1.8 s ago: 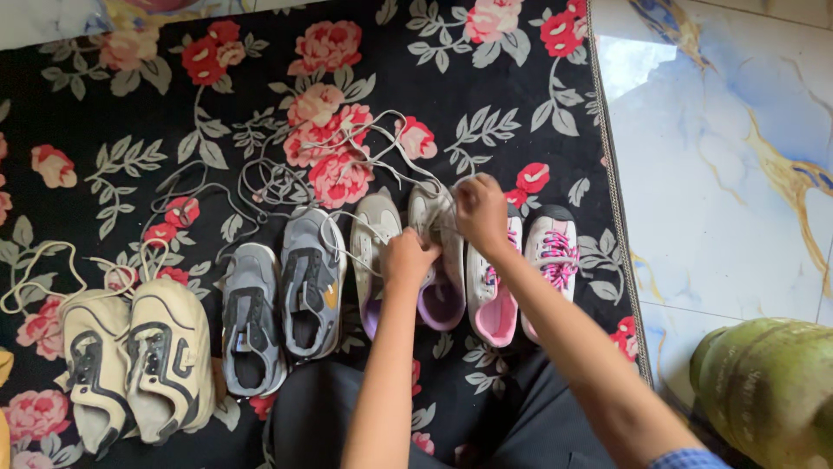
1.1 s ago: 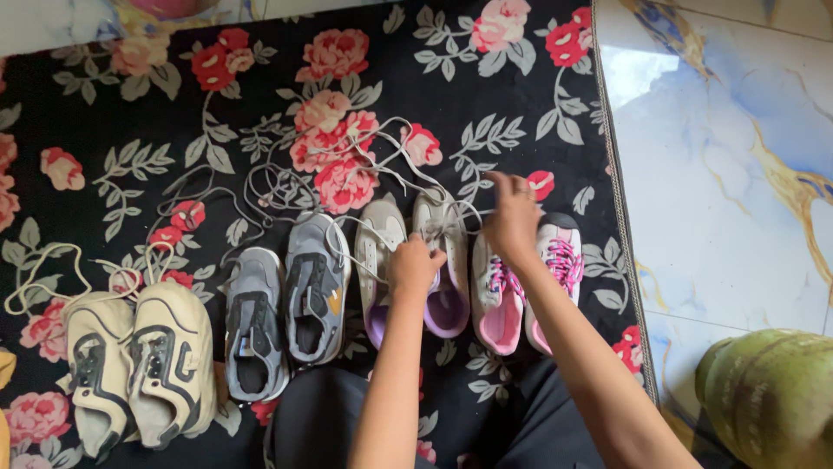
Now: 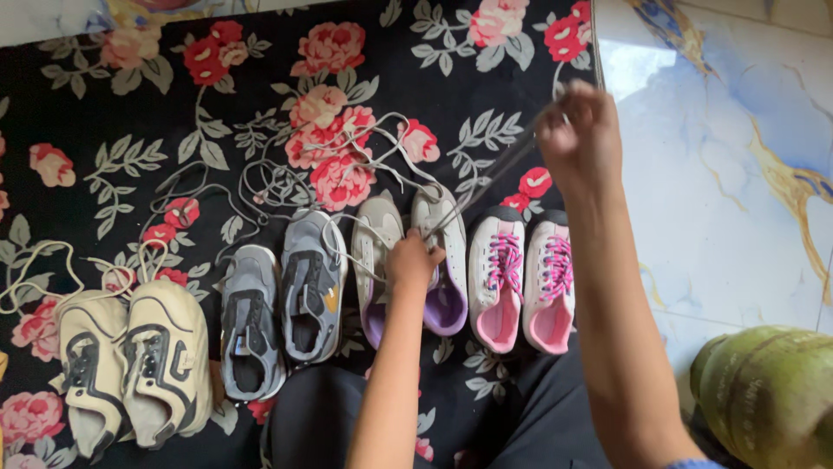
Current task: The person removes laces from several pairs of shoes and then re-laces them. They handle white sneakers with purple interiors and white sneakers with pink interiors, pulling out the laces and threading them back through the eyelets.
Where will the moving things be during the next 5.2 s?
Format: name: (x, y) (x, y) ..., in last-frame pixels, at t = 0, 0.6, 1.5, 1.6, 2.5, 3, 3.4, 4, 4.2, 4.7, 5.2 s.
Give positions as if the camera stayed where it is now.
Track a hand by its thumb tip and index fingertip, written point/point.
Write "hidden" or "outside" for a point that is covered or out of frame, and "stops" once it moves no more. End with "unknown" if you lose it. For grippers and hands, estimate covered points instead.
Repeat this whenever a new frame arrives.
light gray shoelace: (479, 190) (428, 221) (451, 227) (441, 222) (435, 225) (439, 228) (441, 223) (432, 213) (431, 215) (435, 221) (435, 196)
right hand: (589, 95)/(580, 98) (435, 237)/(430, 237) (468, 215)/(462, 209) (454, 227)/(454, 223) (448, 234)/(443, 221) (446, 232)/(444, 223) (458, 226)/(449, 215) (432, 202)/(439, 194) (450, 218)/(452, 211) (461, 220)/(444, 202) (468, 198)/(472, 171)

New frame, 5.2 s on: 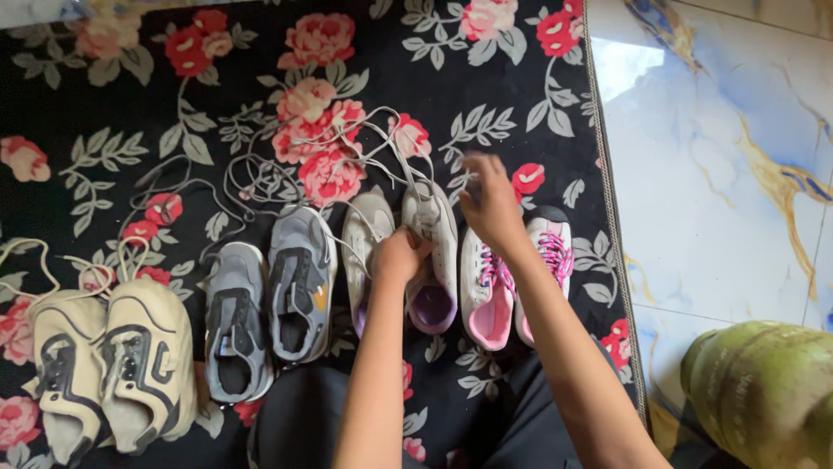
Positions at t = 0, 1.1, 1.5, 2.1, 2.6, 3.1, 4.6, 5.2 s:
light gray shoelace: (424, 193) (418, 216) (417, 207) (423, 148) (450, 131) (417, 174) (426, 196) (427, 187)
left hand: (431, 243)/(411, 243) (425, 229)/(412, 233) (415, 231)/(408, 231) (430, 222)/(389, 218) (464, 159)/(465, 155) (439, 251)/(399, 222) (416, 244)/(405, 231) (408, 239)/(406, 229)
right hand: (458, 195)/(462, 167) (432, 228)/(434, 223) (445, 222)/(447, 216) (453, 8)/(462, 10) (439, 223)/(443, 183) (442, 190)/(435, 199) (431, 233)/(428, 218) (437, 249)/(434, 237)

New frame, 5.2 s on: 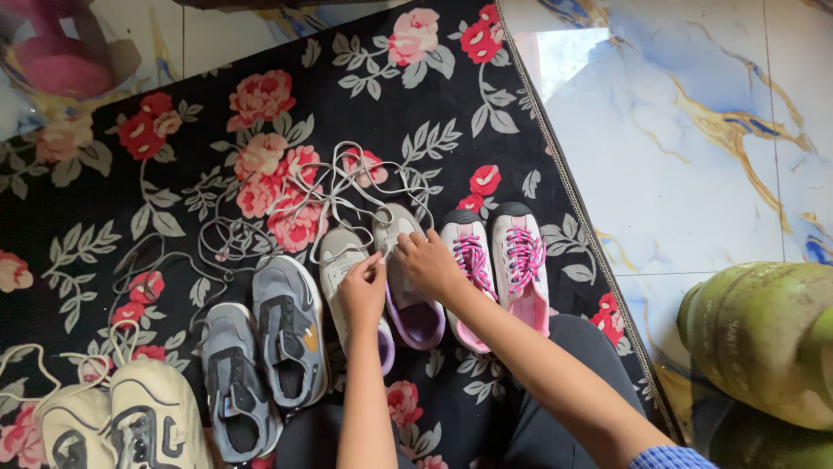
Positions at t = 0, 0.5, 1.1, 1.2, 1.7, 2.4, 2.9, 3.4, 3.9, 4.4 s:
white sneaker with purple lining: (407, 284) (417, 273) (403, 261) stops
white sneaker with pink lining: (471, 271) (471, 271) (455, 265) (452, 256) (454, 258) (450, 267) stops
pink patterned shoelace: (472, 259) (472, 259) (472, 259) (466, 249) (475, 270) (497, 280) (469, 258) (460, 242) stops
left hand: (381, 263)/(378, 254) (411, 274)/(394, 252) (464, 287)/(455, 260) (460, 280)/(453, 254) (453, 278)/(455, 257) (451, 294)/(462, 295) (461, 276)/(451, 259) (442, 257)/(442, 250) (448, 279)/(449, 257) (440, 271)/(439, 261)
right hand: (413, 266)/(407, 255) (433, 220)/(424, 191) (500, 308)/(498, 289) (475, 282)/(480, 269) (506, 440)/(509, 431) (460, 279)/(465, 271) (493, 219)/(486, 220) (463, 257)/(454, 248) (462, 253)/(462, 259) (442, 265)/(439, 264)

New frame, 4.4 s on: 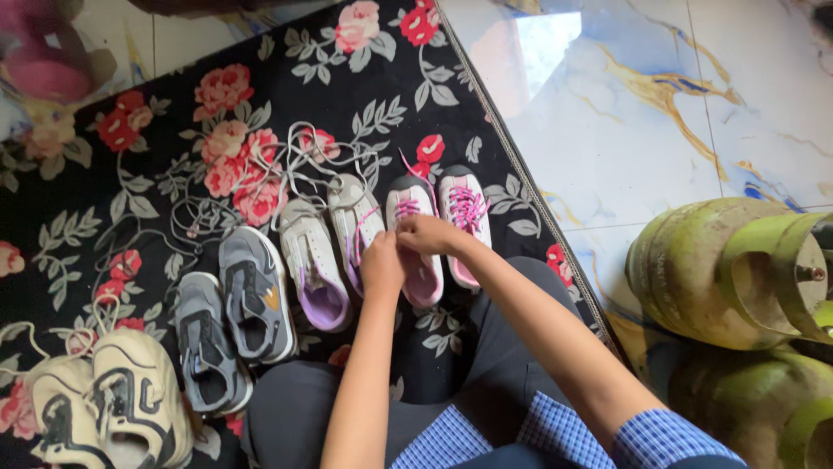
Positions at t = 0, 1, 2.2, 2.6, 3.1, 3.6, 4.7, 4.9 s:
pink patterned shoelace: (407, 216) (427, 219) (442, 215) (428, 213) stops
left hand: (398, 244)/(397, 235) (413, 246)/(406, 231) (406, 237)/(397, 234) (411, 247)/(397, 230) (401, 249)/(403, 229) (411, 232)/(410, 229) (420, 220)/(417, 214) (411, 244)/(401, 216)
right hand: (401, 239)/(400, 240) (441, 233)/(447, 231) (521, 172)/(504, 174) (431, 239)/(422, 223) (441, 232)/(438, 223) (422, 242)/(428, 228) stops

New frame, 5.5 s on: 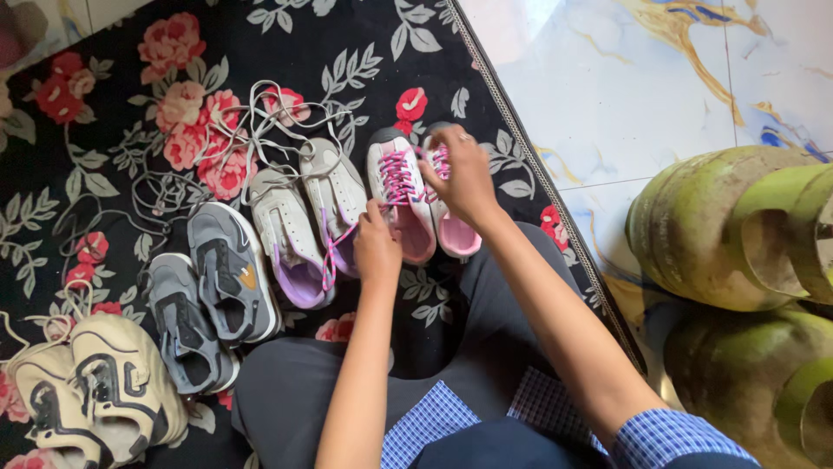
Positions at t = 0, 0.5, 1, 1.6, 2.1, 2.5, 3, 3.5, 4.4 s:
pink patterned shoelace: (398, 180) (397, 179) (394, 174) (396, 185) (392, 178) (394, 166) (396, 180) (399, 208) (388, 166)
left hand: (394, 231)/(377, 204) (396, 230)/(378, 213) (396, 234)/(376, 217) (392, 239)/(373, 207) (390, 205)/(385, 199) (393, 200)/(391, 196) (394, 202)/(386, 197) (390, 199)/(388, 194) (393, 189)/(388, 190)
right hand: (417, 162)/(429, 146) (412, 178)/(420, 185) (411, 152)/(414, 145) (423, 290)/(413, 276) (412, 204)/(408, 194) (384, 193)/(387, 179) (411, 194)/(409, 188) (384, 162)/(385, 148) (387, 116)/(392, 91)

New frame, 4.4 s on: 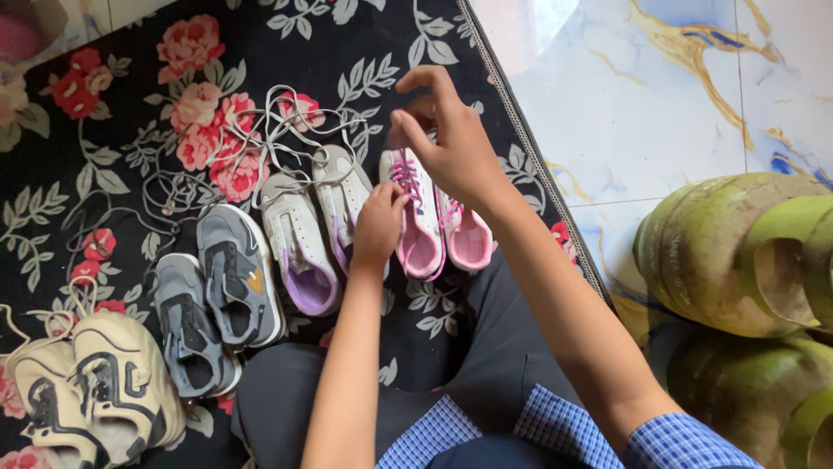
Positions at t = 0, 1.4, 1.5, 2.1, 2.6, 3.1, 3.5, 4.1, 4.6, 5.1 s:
left hand: (405, 195)/(400, 196) (390, 208)/(390, 203) (395, 208)/(392, 203) (396, 216)/(390, 208) (405, 210)/(398, 203) (402, 228)/(391, 208) (408, 223)/(397, 211) (407, 227)/(396, 211) (409, 228)/(397, 211) (395, 221)/(393, 220)
right hand: (406, 123)/(413, 100) (417, 209)/(420, 197) (415, 203)/(415, 195) (419, 200)/(422, 193) (427, 138)/(421, 103) (405, 174)/(405, 185) (428, 220)/(438, 205) (497, 169)/(496, 151) (412, 165)/(404, 164) (426, 114)/(429, 79)

